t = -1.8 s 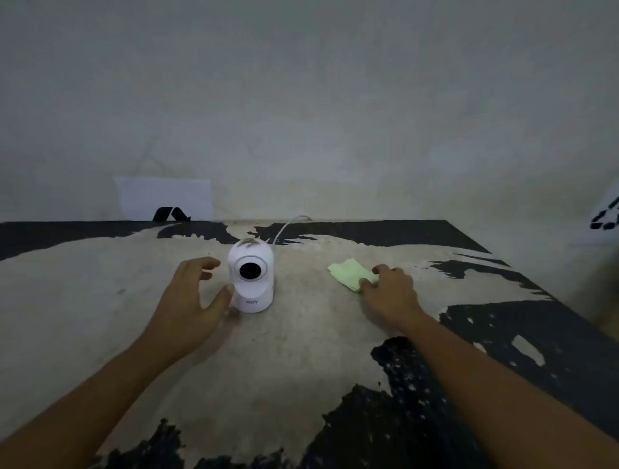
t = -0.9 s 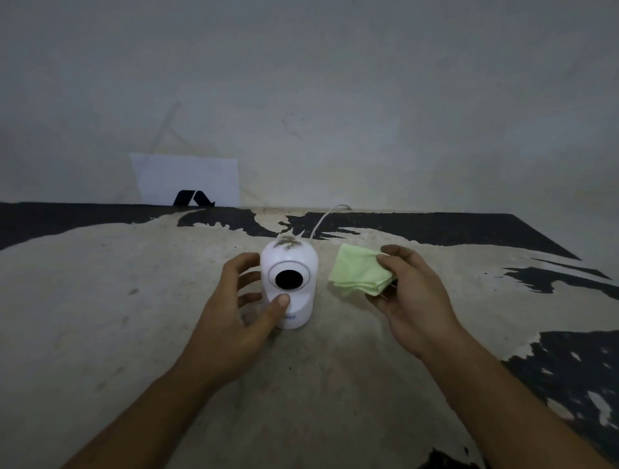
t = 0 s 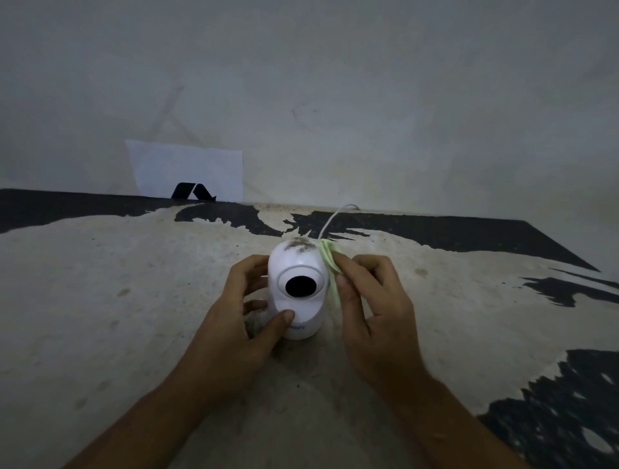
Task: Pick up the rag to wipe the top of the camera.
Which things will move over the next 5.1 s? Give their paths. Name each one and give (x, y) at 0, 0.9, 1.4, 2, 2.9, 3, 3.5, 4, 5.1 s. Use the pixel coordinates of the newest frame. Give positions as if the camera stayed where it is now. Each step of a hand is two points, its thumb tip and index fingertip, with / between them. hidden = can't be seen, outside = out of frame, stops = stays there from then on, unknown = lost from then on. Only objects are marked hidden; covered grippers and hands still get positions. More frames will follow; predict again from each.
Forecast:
light green rag: (330, 259) (320, 253) (323, 272) (323, 259) (324, 268) (342, 261) (346, 261) (356, 259) (342, 352)
right hand: (342, 277)/(339, 247) (328, 279)/(329, 250) (320, 278)/(329, 247) (321, 282)/(327, 247) (309, 283)/(307, 249) (326, 276)/(323, 243) (335, 271)/(329, 243) (339, 270)/(329, 246) (333, 312)/(326, 301)

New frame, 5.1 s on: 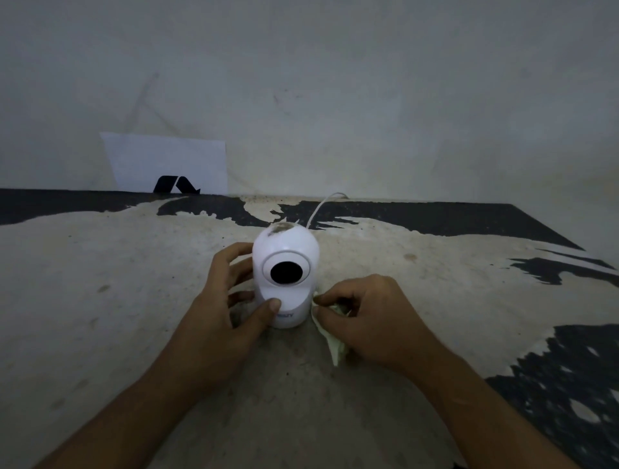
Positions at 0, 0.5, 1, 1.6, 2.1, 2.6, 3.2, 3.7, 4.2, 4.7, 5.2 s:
light green rag: (332, 338) (288, 232) (292, 223) (309, 226) (310, 220) (318, 235) (317, 218) (312, 210) (302, 233) (320, 214) (308, 221)
left hand: (283, 309)/(262, 246) (282, 305)/(263, 244) (284, 302)/(260, 240) (285, 301)/(259, 240) (288, 297)/(258, 240) (283, 301)/(258, 239) stops
right hand: (321, 299)/(314, 288) (322, 254)/(303, 230) (322, 232)/(296, 218) (331, 230)/(295, 215) (336, 219)/(301, 208) (330, 237)/(294, 228) (322, 216)/(304, 203) (301, 215)/(282, 198) (296, 233)/(282, 224) (314, 217)/(309, 204) (304, 224)/(286, 219)

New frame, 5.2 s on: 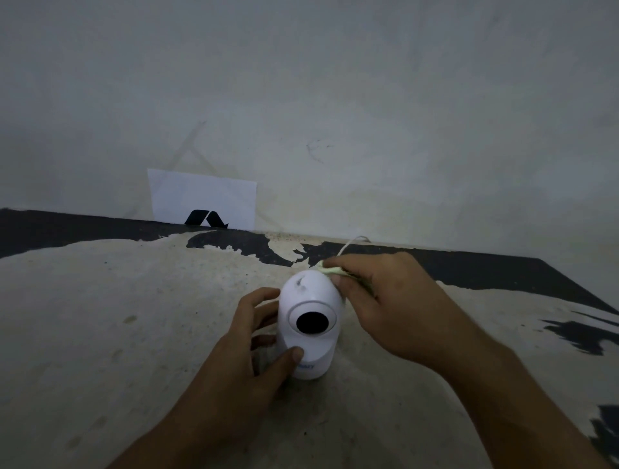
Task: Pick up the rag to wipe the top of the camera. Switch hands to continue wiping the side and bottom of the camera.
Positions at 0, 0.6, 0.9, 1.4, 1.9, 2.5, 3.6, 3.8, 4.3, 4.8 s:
light green rag: (338, 272) (343, 262) (309, 292) (295, 291) (295, 279) (318, 272) (356, 316) (354, 323) (335, 373) (329, 373)
left hand: (307, 356)/(287, 289) (307, 355)/(278, 284) (307, 358)/(279, 282) (308, 358)/(282, 285) (310, 355)/(272, 277) (312, 357)/(278, 280) (309, 358)/(281, 288) stops
right hand: (334, 275)/(316, 268) (343, 271)/(316, 251) (329, 313)/(291, 304) (313, 304)/(280, 297) (299, 309)/(266, 311) (340, 275)/(313, 254) (355, 326)/(350, 336) (355, 325)/(356, 316) (336, 349)/(342, 348) (333, 350)/(335, 343)

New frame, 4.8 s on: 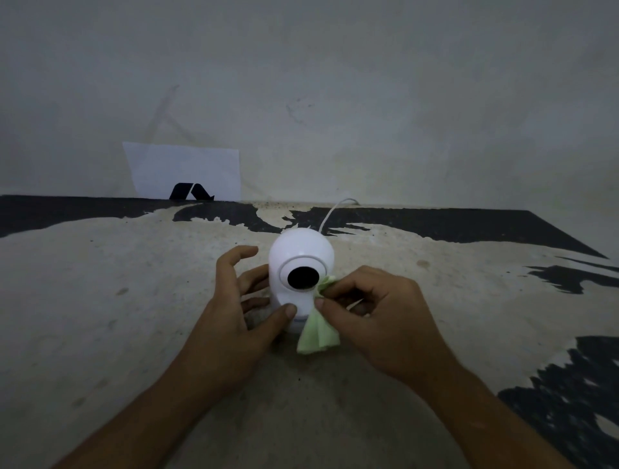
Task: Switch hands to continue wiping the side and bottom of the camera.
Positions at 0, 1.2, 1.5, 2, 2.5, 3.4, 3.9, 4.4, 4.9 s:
light green rag: (318, 324) (339, 282) (338, 268) (286, 297) (278, 251) (315, 233) (310, 225) (295, 252) (278, 273)
left hand: (296, 312)/(264, 250) (299, 310)/(263, 249) (295, 309)/(261, 249) (271, 282)/(278, 256) (265, 251)/(269, 225) (306, 226)/(315, 212) (295, 223)/(304, 208) (293, 280)/(295, 261) (279, 287)/(280, 276)
right hand: (321, 302)/(323, 296) (340, 279)/(334, 267) (339, 269)/(340, 247) (307, 295)/(286, 267) (292, 306)/(326, 246) stops

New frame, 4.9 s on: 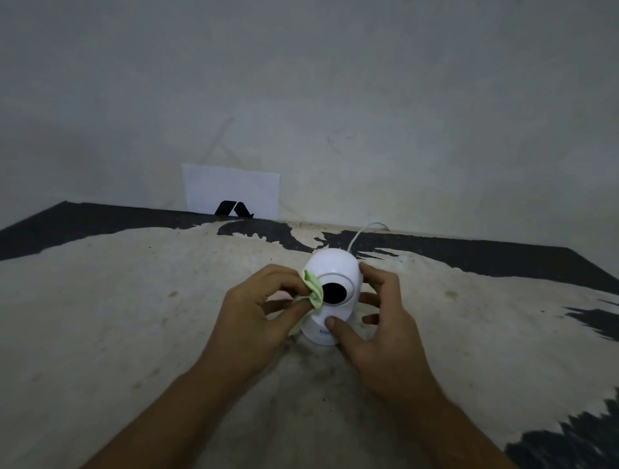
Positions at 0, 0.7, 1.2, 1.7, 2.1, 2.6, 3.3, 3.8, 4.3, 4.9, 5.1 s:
light green rag: (311, 290) (301, 300) (312, 323) (318, 324) (328, 323) (298, 291) (319, 257) (359, 264) (305, 257) (299, 296) (314, 289)
left hand: (311, 303)/(313, 293) (301, 301)/(300, 296) (320, 325)/(322, 308) (324, 326)/(327, 315) (328, 332)/(334, 320) (295, 281)/(301, 261) (315, 260)/(322, 243) (357, 257)/(361, 254) (307, 250)/(312, 251) (300, 289)/(302, 289) (309, 294)/(310, 290)
right hand: (322, 321)/(356, 267) (323, 322)/(355, 267) (336, 311)/(354, 271) (337, 312)/(355, 271) (335, 313)/(355, 273) (336, 310)/(355, 269) (337, 310)/(356, 269) (335, 310)/(355, 278) (338, 309)/(356, 285) stops

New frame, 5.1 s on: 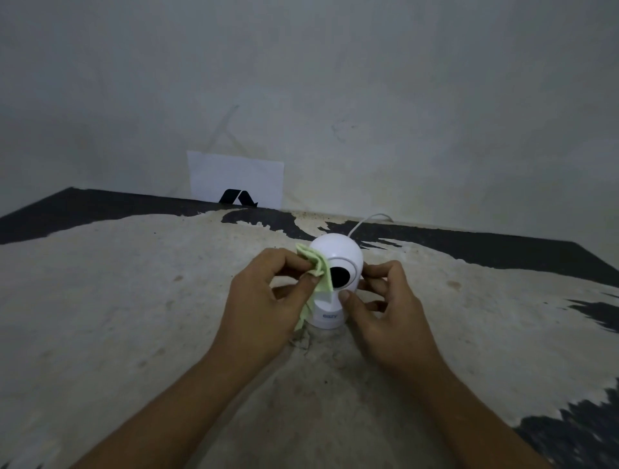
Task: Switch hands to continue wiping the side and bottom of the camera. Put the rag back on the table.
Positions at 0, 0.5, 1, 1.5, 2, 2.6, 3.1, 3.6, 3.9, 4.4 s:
light green rag: (317, 274) (319, 268) (310, 270) (297, 274) (307, 245) (354, 241) (327, 232) (297, 297) (309, 295) (292, 312)
left hand: (313, 279)/(314, 274) (316, 279)/(316, 272) (306, 281)/(307, 274) (299, 276)/(307, 265) (294, 264)/(313, 242) (332, 238)/(357, 230) (289, 217)/(336, 224) (303, 270)/(312, 297) (327, 313)/(314, 279) (298, 306)/(306, 295)
right hand: (339, 294)/(357, 273) (338, 294)/(356, 270) (339, 294)/(358, 270) (338, 294)/(355, 270) (338, 294)/(354, 270) (337, 291)/(353, 269) (338, 291)/(354, 269) (338, 291)/(355, 267) (340, 292)/(357, 270) (366, 290)/(376, 274)

